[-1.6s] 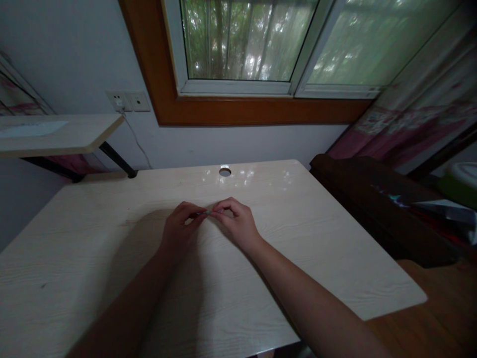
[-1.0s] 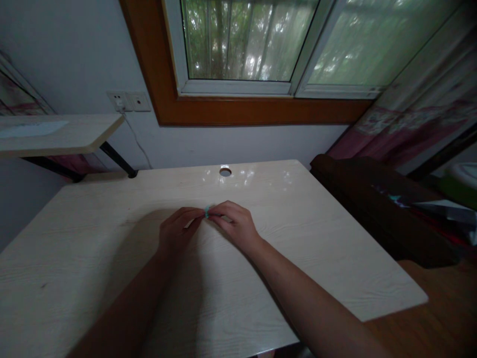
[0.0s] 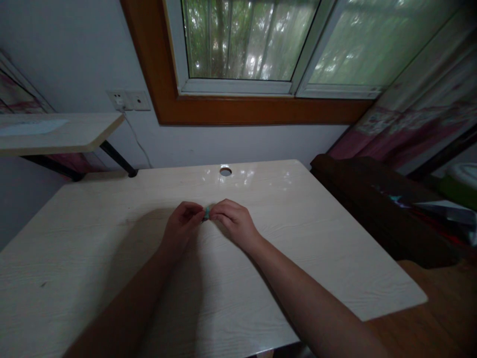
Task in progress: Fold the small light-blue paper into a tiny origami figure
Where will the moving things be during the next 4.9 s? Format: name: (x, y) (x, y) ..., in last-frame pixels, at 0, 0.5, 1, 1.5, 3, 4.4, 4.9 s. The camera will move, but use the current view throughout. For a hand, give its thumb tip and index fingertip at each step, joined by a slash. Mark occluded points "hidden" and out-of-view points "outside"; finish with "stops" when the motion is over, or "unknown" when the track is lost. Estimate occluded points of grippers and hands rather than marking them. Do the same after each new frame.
left hand: (203, 214)/(200, 211) (204, 215)/(199, 206) (206, 217)/(201, 209) (207, 215)/(200, 206) (207, 216)/(192, 205) (204, 215)/(190, 205) (201, 212)/(197, 207)
right hand: (214, 214)/(207, 219) (211, 216)/(208, 216) (211, 213)/(212, 212) (211, 211)/(212, 208) (212, 212)/(210, 216) (210, 214)/(208, 211) (212, 212)/(211, 211)

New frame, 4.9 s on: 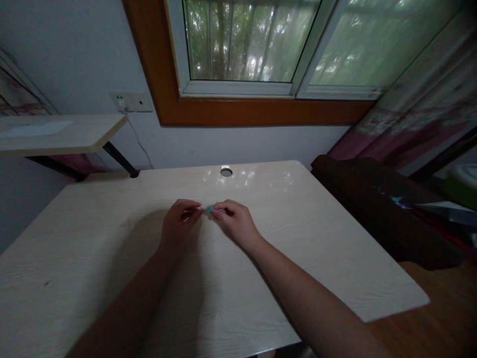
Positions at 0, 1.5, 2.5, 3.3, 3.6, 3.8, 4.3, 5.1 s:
left hand: (202, 212)/(198, 207) (207, 216)/(207, 217) (205, 215)/(206, 214) (208, 216)/(207, 211) (209, 217)/(207, 215) (207, 215)/(206, 213) (207, 215)/(206, 214) (208, 216)/(205, 206)

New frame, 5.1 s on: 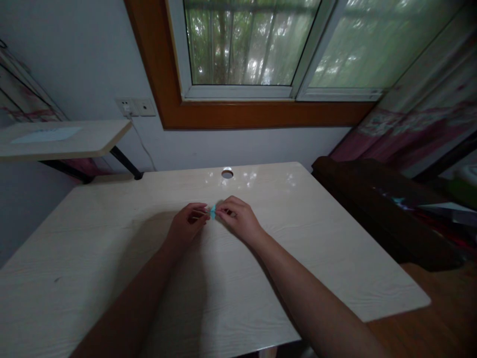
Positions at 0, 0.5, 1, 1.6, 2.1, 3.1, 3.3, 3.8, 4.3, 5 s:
small light-blue origami paper: (212, 213) (214, 209) (212, 213) (212, 214) (219, 215) (215, 218) (215, 219) (217, 214) (225, 205) (297, 192)
left hand: (209, 217)/(207, 207) (205, 214)/(205, 211) (200, 210)/(201, 208) (200, 210)/(201, 208) (200, 211)/(200, 209) (207, 223)/(211, 216) (203, 222)/(210, 214) (195, 210)/(197, 206) stops
right hand: (218, 213)/(215, 213) (221, 209)/(219, 209) (217, 212)/(215, 213) (218, 210)/(216, 211) (223, 211)/(222, 212) (220, 219)/(218, 215) (225, 220)/(223, 217) (229, 216)/(227, 217) (238, 209)/(234, 209) (299, 196)/(297, 204)

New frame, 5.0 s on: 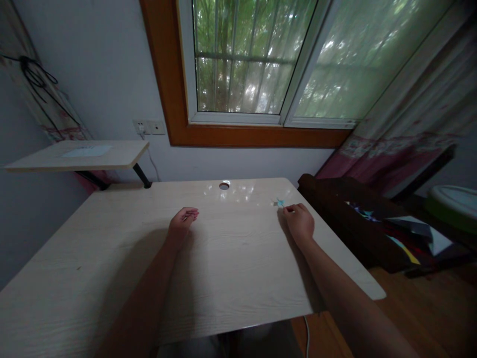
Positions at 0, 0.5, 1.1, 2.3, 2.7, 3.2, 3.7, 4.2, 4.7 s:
small light-blue origami paper: (279, 203) (280, 203) (280, 203) (280, 203) (280, 203) (280, 203) (280, 203) (280, 203) (304, 197)
left hand: (195, 214)/(196, 211) (201, 218)/(203, 211) (208, 263)/(211, 231) unknown
right hand: (282, 206)/(281, 213) (261, 220)/(260, 215) (218, 264)/(213, 229) (217, 263)/(213, 231) (216, 263)/(213, 230) (215, 262)/(213, 230) (239, 231)/(235, 221) (274, 213)/(273, 206) (303, 206)/(299, 198)

